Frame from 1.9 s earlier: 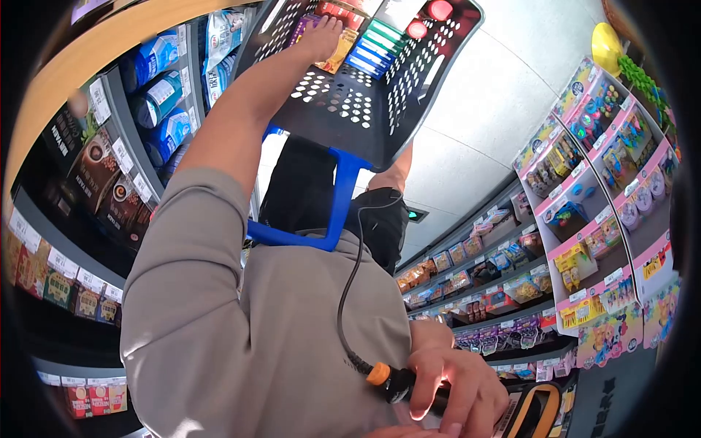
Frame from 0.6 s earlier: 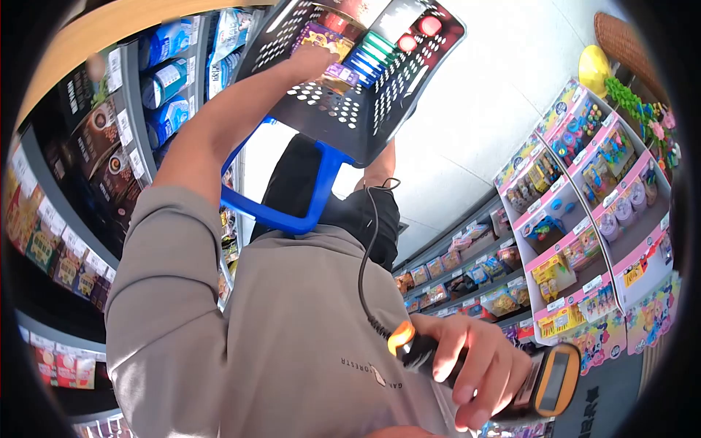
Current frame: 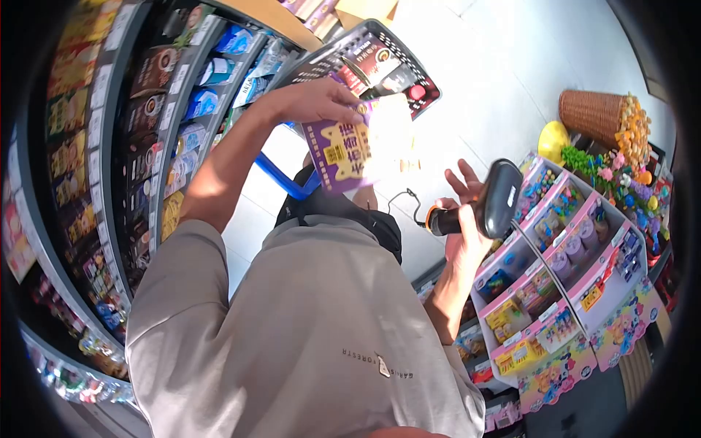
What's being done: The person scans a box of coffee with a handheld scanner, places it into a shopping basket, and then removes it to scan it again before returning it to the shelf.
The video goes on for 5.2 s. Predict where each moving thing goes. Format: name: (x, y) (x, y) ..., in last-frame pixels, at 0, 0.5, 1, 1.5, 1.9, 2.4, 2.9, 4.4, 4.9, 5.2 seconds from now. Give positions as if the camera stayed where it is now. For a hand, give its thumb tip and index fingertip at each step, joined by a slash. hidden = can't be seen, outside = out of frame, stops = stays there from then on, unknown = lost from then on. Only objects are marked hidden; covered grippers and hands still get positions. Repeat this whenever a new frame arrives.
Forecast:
purple and yellow cappuccino coffee box: (356, 145) (339, 241) (283, 241) (209, 249) (193, 271) (180, 287) (168, 282) (134, 274) (125, 262) (118, 253)
black handheld barcode scanner: (491, 206) (429, 216) (373, 233) (263, 268) (234, 280) (205, 288) (186, 273) (139, 264) (133, 246) (125, 238)
left hand: (360, 122)/(360, 117) (328, 226)/(339, 207) (182, 217)/(245, 192) (222, 279)/(209, 252) (198, 292)/(181, 270) (187, 306)/(171, 286) (184, 306)/(162, 287) (140, 291)/(129, 284) (128, 283)/(118, 274) (123, 276)/(111, 266)
right hand: (461, 203)/(475, 174) (397, 240)/(408, 207) (338, 252)/(350, 205) (239, 272)/(245, 239) (222, 283)/(223, 260) (200, 293)/(197, 272) (187, 283)/(181, 261) (147, 274)/(141, 259) (144, 258)/(133, 241) (135, 251)/(128, 231)

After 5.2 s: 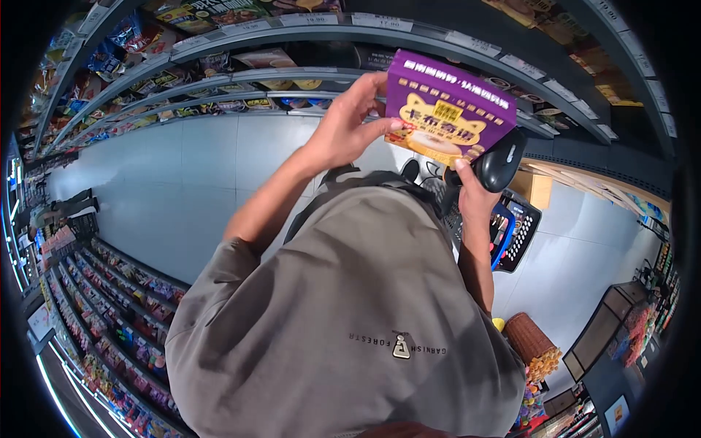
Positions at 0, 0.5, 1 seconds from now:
purple and yellow cappuccino coffee box: (444, 115) (469, 119) (467, 117)
left hand: (400, 125)/(400, 81) (443, 122)/(443, 87) (416, 66)/(422, 30)
right hand: (456, 160)/(478, 143) (476, 163)/(498, 137) (476, 163)/(496, 139)

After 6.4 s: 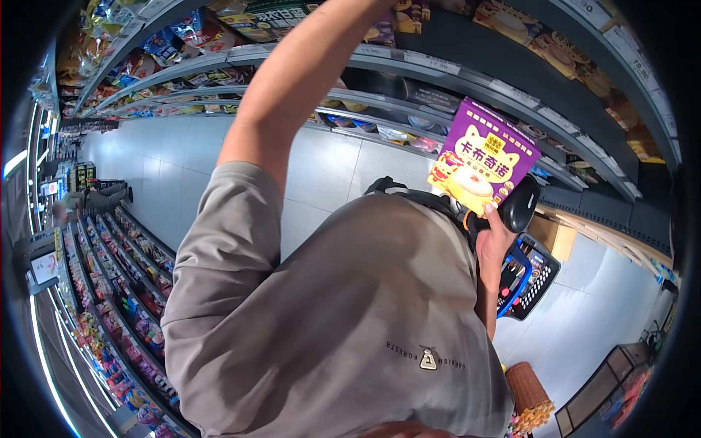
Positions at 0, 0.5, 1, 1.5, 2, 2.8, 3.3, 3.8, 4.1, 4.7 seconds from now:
black handheld barcode scanner: hidden hidden (517, 203) (517, 206) (517, 207) (518, 207) (518, 206) (520, 209) (520, 220) (524, 235)

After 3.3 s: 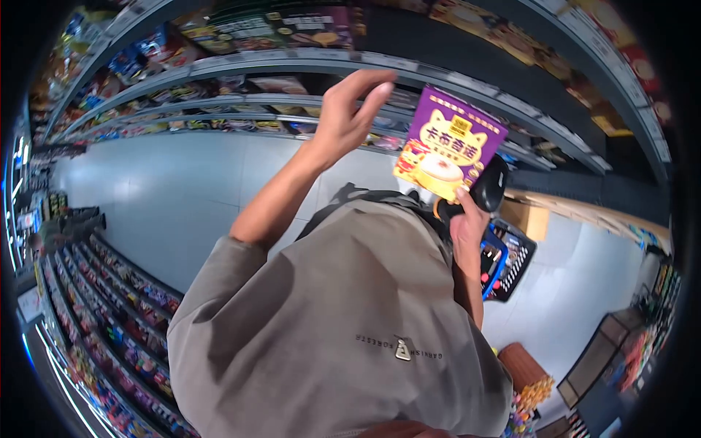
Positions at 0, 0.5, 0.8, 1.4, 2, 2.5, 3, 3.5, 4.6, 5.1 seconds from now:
purple and yellow cappuccino coffee box: (449, 145) (445, 147) (442, 150) (443, 150) (457, 149) (472, 150) (477, 155) (455, 162) (396, 168) (393, 177)
black handheld barcode scanner: (487, 187) (489, 189) (491, 200) (497, 212) (506, 202) (512, 197) (513, 196) (492, 201) (443, 193) (444, 198)
left hand: (387, 91)/(392, 77) (410, 180)/(406, 147) (409, 178)/(409, 152) (408, 173)/(415, 152) (417, 185)/(415, 151) (438, 208)/(422, 159) (448, 222)/(428, 168) (417, 237)/(398, 177) (364, 251)/(334, 207) (360, 260)/(332, 213)
right hand: (455, 192)/(475, 171) (464, 191)/(485, 168) (464, 200)/(481, 180) (455, 209)/(484, 191) (479, 202)/(498, 181) (483, 197)/(503, 175) (487, 199)/(498, 173) (465, 206)/(464, 177) (420, 204)/(406, 171) (418, 209)/(404, 173)

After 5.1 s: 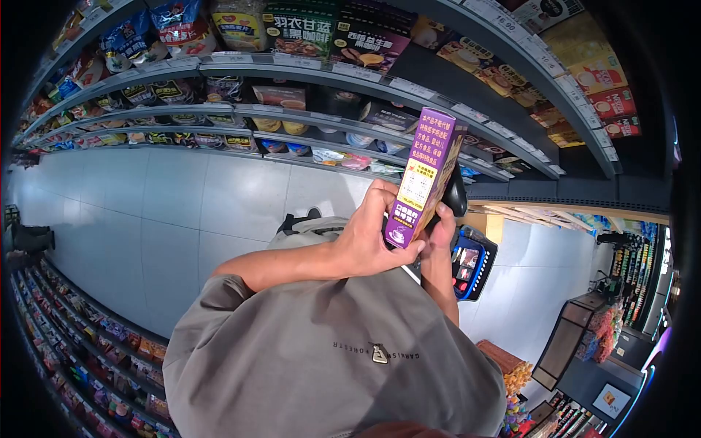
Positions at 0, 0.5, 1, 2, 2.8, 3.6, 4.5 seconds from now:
purple and yellow cappuccino coffee box: (427, 177) (423, 174) (411, 164) (415, 156) (416, 148) (434, 157) (477, 170)
black handheld barcode scanner: (456, 196) (453, 195) (446, 184) (451, 188) (452, 183) (478, 201) (511, 208)
left hand: (419, 244)/(398, 204) (413, 239)/(393, 198) (404, 234)/(381, 191) (406, 221)/(384, 186) (403, 203)/(384, 172) (397, 192)/(389, 165) (454, 207)/(445, 183)
right hand: (438, 206)/(417, 179) (435, 204)/(414, 178) (430, 195)/(407, 172) (434, 195)/(420, 174) (435, 188)/(426, 166) (449, 203)/(469, 181) (493, 210)/(504, 190)

